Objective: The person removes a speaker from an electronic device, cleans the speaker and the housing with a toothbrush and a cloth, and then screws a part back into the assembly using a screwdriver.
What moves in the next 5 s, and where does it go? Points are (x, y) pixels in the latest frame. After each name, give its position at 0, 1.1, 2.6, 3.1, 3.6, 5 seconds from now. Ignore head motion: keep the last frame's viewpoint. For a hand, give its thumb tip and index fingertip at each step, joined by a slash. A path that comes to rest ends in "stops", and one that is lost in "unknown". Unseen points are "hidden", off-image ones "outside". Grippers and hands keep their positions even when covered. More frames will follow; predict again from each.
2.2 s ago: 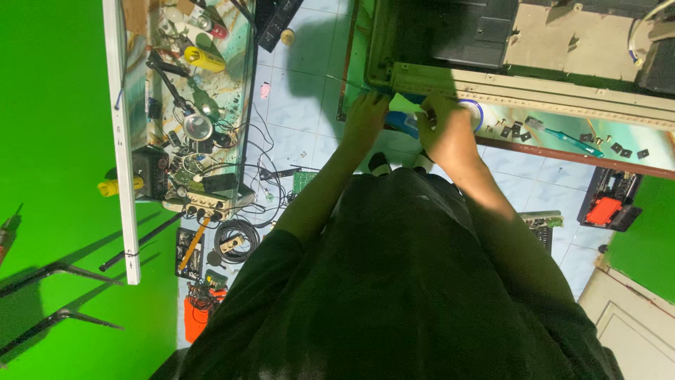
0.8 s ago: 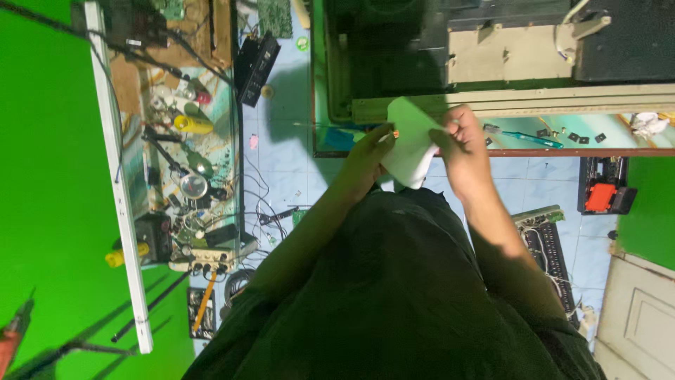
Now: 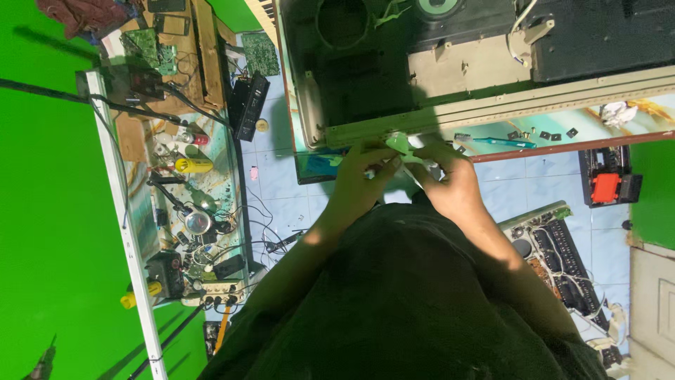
white tissue: (402, 148) (457, 0) (419, 14) (419, 32) (418, 28) (470, 0)
round speaker with silver cone: (438, 3) outside (429, 2) outside outside outside
left hand: (395, 163)/(396, 152) (437, 32)/outside (441, 43)/(401, 16) (438, 45)/(403, 14) (441, 47)/(400, 16) (446, 12)/outside
right hand: (413, 168)/(418, 153) (460, 5)/outside (424, 14)/(416, 6) (434, 31)/(417, 28) (432, 29)/(427, 23) (478, 9)/outside

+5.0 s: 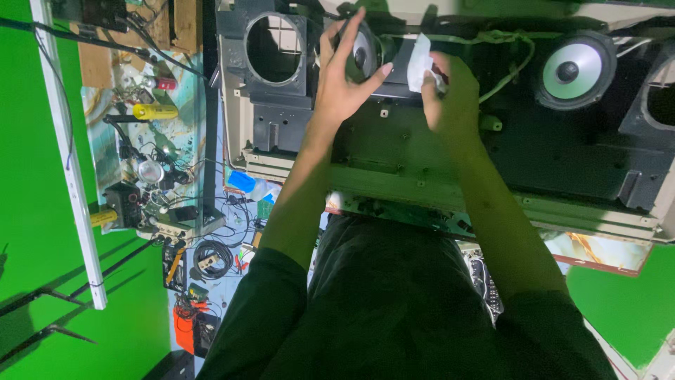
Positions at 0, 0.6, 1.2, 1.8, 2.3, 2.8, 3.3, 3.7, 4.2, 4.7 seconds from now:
white tissue: (421, 63) (336, 43) (336, 77) (316, 39) (315, 54) (355, 67) (352, 39) (324, 37) (320, 27) (328, 33)
round speaker with silver cone: (366, 53) (324, 49) (330, 48) (324, 36) (327, 35) (321, 38) (320, 41) (318, 37) (318, 50) (325, 63)
left hand: (388, 71)/(360, 14) (324, 60)/(307, 17) (318, 50)/(306, 14) (303, 39)/(301, 12) (294, 36)/(302, 14) (275, 38)/(278, 12) (281, 40)/(284, 13) (288, 35)/(296, 10) (293, 38)/(297, 11) (305, 57)/(303, 16)
right hand: (426, 76)/(427, 57) (347, 60)/(335, 29) (349, 105)/(336, 80) (324, 82)/(317, 62) (333, 81)/(321, 55) (353, 74)/(365, 59) (351, 51)/(357, 38) (332, 62)/(321, 45) (331, 62)/(319, 39) (343, 43)/(335, 34)

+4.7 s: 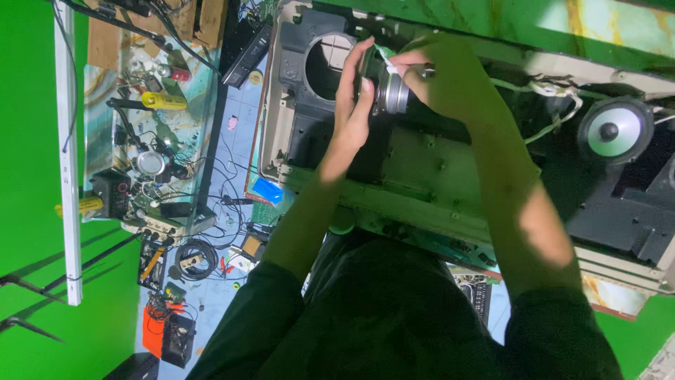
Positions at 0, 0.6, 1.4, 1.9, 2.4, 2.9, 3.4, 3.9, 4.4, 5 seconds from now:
white tissue: (389, 60) (397, 76) (384, 88) (394, 76) (399, 82) (373, 103) (364, 65) (356, 43) (368, 78) (378, 56)
round speaker with silver cone: (384, 89) (382, 89) (383, 98) (379, 86) (373, 85) (356, 69) (344, 69) (341, 70) (345, 73) (349, 83)
left hand: (369, 81)/(368, 41) (363, 106)/(362, 57) (366, 115)/(369, 71) (360, 99)/(363, 53) (334, 94)/(342, 55) (306, 75)/(323, 42) (303, 68)/(331, 35) (301, 64)/(330, 34) (297, 67)/(329, 39) (307, 71)/(332, 46)
right hand: (402, 72)/(396, 62) (414, 79)/(402, 72) (398, 93)/(387, 85) (407, 81)/(398, 70) (404, 104)/(402, 90) (370, 105)/(377, 95) (366, 91)/(363, 72) (365, 59)/(360, 43) (369, 100)/(362, 80) (372, 65)/(369, 51)

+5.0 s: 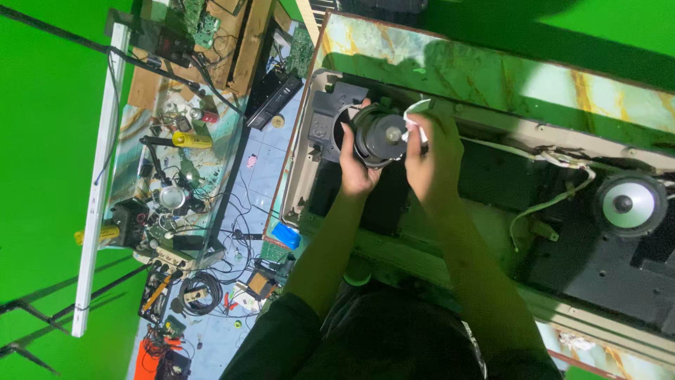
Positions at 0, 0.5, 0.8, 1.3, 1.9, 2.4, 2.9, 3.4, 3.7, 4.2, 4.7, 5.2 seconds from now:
white tissue: (415, 119) (391, 103) (395, 118) (430, 113) (417, 133) (398, 129) (397, 133) (402, 120) (407, 129) (409, 148) (394, 150) (384, 144)
round speaker with silver cone: (381, 135) (377, 131) (382, 130) (396, 130) (392, 129) (392, 127) (390, 129) (392, 127) (395, 130) (394, 121) stops
left hand: (343, 122)/(368, 101) (347, 122)/(375, 105) (351, 123)/(376, 107) (358, 120)/(389, 114) (354, 119)/(388, 114) (361, 119)/(389, 115) (357, 116)/(390, 112) stops
right hand: (408, 126)/(407, 114) (392, 133)/(385, 117) (400, 132)/(394, 119) (433, 120)/(432, 107) (414, 144)/(420, 131) (400, 140)/(398, 128) (405, 140)/(406, 124) (406, 139)/(402, 125) (417, 138)/(413, 126) (409, 151)/(413, 143) (393, 153)/(399, 148) (390, 147)/(406, 147)

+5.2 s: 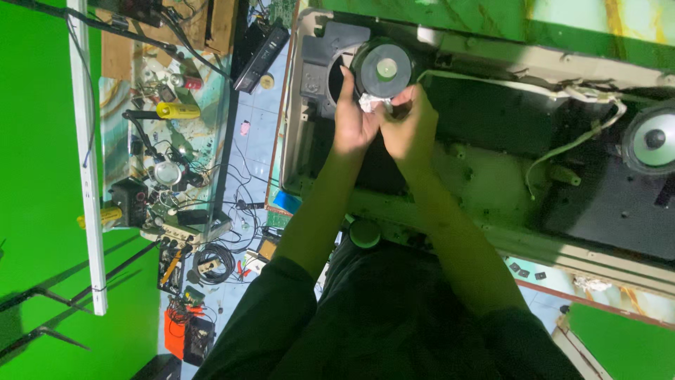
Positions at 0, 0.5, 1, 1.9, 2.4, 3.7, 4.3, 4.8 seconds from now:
white tissue: (372, 103) (396, 104) (380, 120) (423, 65) (451, 144) (494, 224) (454, 316) (379, 368)
round speaker with silver cone: (383, 72) (378, 77) (382, 77) (384, 80) (435, 74) (442, 84) stops
left hand: (344, 73)/(373, 63) (338, 74)/(370, 61) (341, 74)/(371, 66) (344, 73)/(376, 63) (423, 71)/(422, 50) (474, 220)/(487, 196) (445, 316)/(449, 296) (376, 351)/(387, 339)
right hand: (379, 107)/(397, 104) (409, 97)/(417, 88) (381, 118)/(388, 108) (427, 67)/(415, 57) (464, 147)/(455, 137) (502, 233)/(494, 208) (459, 334)/(464, 322) outside

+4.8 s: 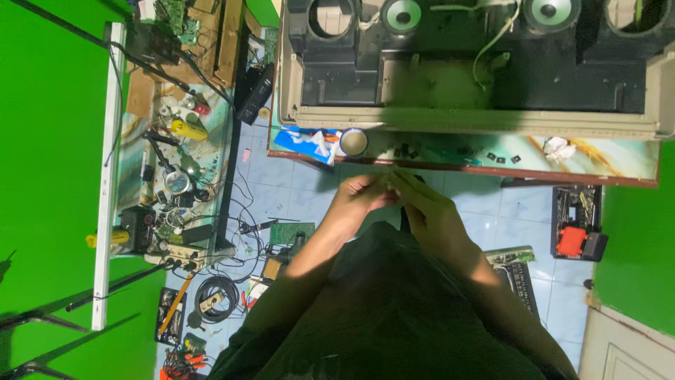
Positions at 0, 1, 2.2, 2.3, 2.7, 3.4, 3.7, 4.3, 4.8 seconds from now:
white tissue: (391, 184) (498, 257) (589, 188) (591, 180) hidden hidden hidden hidden outside
left hand: (387, 185)/(396, 180) (479, 245)/(488, 242) (574, 188)/(563, 195) (570, 184)/(563, 184) (558, 171)/(574, 149) (549, 169)/(555, 159) (546, 169)/(546, 166) (583, 166)/(577, 154) (620, 163)/(603, 171)
right hand: (406, 201)/(394, 176) (502, 281)/(512, 259) (590, 202)/(596, 199) (596, 192)/(602, 184) (562, 173)/(569, 165) (572, 172)/(570, 160) (569, 173)/(567, 164) (598, 170)/(601, 154) outside

